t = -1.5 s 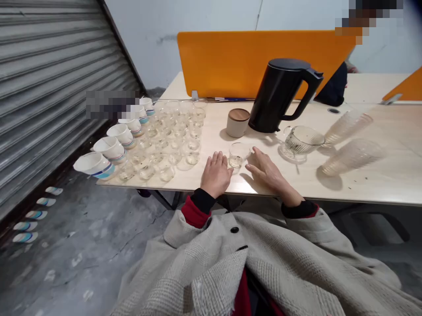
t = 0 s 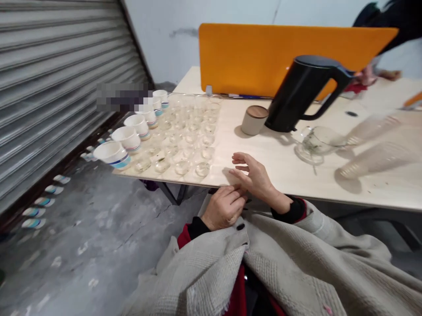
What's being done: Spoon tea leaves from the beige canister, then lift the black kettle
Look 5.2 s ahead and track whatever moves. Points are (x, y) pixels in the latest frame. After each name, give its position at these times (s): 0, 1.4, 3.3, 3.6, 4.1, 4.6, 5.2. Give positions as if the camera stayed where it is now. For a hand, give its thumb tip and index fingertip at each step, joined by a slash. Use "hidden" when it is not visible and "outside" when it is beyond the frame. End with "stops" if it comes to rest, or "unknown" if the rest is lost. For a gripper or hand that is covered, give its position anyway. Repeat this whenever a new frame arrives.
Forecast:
beige canister: (254, 123) (254, 123) hidden (289, 116) (261, 169) (256, 167) (262, 166)
round wooden lid: (258, 111) (258, 111) hidden (309, 101) (273, 158) (271, 155) (300, 164)
small gold spoon: (312, 163) (312, 163) (312, 163) (312, 163) (312, 163) (312, 163) (321, 156)
clear plastic cup: hidden (389, 158) (249, 158) (259, 142) stops
left hand: (245, 203)/(248, 200) (256, 169)/(253, 160) (252, 165)/(252, 157) (246, 161)/(245, 151) (266, 185)/(253, 152) stops
right hand: (229, 169)/(232, 157) (402, 151)/(395, 159) unknown

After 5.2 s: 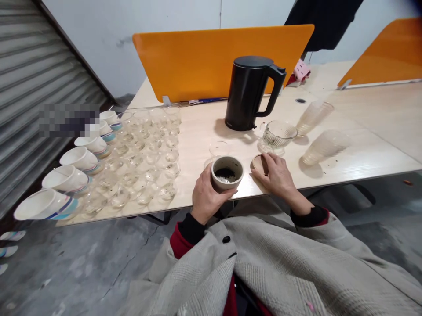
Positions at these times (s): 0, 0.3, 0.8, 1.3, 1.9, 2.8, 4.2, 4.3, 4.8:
small gold spoon: (281, 151) (284, 146) (289, 137) (246, 164) (235, 176) (237, 165) (229, 149) (230, 144) (293, 126)
left hand: (235, 189)/(215, 161) (228, 192)/(214, 164) (205, 185)/(207, 166) (210, 181)/(210, 173) stops
right hand: (253, 169)/(260, 152) (286, 148)/(301, 139) (304, 137)/(298, 135) (271, 162)/(264, 164) (248, 174)/(241, 177) (251, 153)/(249, 158) (243, 154)/(236, 155) (248, 150)/(240, 151) (311, 124)/(304, 126)

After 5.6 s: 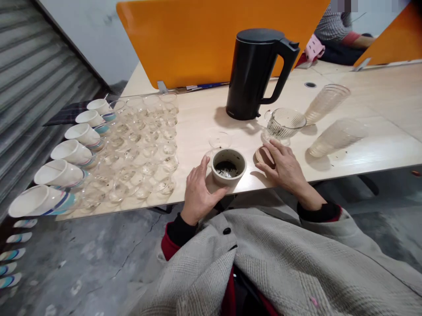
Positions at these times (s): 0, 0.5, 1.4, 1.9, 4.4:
beige canister: (228, 169) (227, 170) (224, 173) (239, 107) (206, 110)
round wooden lid: (264, 158) (251, 159) (227, 169) (248, 90) (206, 98)
black electric kettle: (253, 75) (253, 75) (253, 75) (253, 75) (290, 30)
left hand: (226, 187)/(208, 155) (237, 185)/(218, 157) (236, 187)/(215, 155) (241, 195)/(223, 161) (233, 187)/(224, 165)
right hand: (256, 163)/(261, 146) (239, 171)/(239, 140) (218, 181)/(212, 156) (233, 104)/(233, 69) (361, 8)/(362, 27)

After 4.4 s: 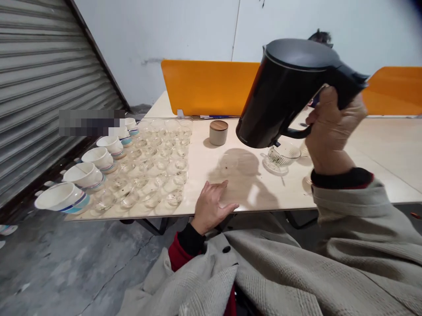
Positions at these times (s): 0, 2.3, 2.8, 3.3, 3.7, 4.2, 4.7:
black electric kettle: (284, 92) (285, 173) (289, 172) (284, 172) stops
left hand: (237, 205)/(230, 183) (269, 194)/(273, 183) (268, 193)/(272, 186) (266, 191)/(271, 185) (271, 196)/(272, 183) stops
right hand: (326, 88)/(329, 97) (267, 113)/(280, 115) (277, 117)/(286, 130) (276, 121)/(281, 135) (291, 120)/(295, 135) (292, 123)/(298, 139) (285, 119)/(290, 135)

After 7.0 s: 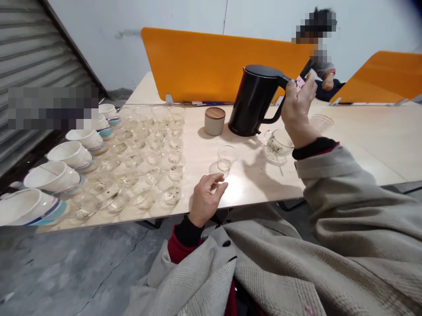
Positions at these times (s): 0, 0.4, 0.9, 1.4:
left hand: (226, 182)/(225, 176) (217, 174)/(210, 159) (213, 172)/(209, 161) (215, 172)/(211, 162)
right hand: (297, 88)/(304, 66) (272, 165)/(266, 157) (267, 172)/(260, 170) (252, 144)/(245, 145)

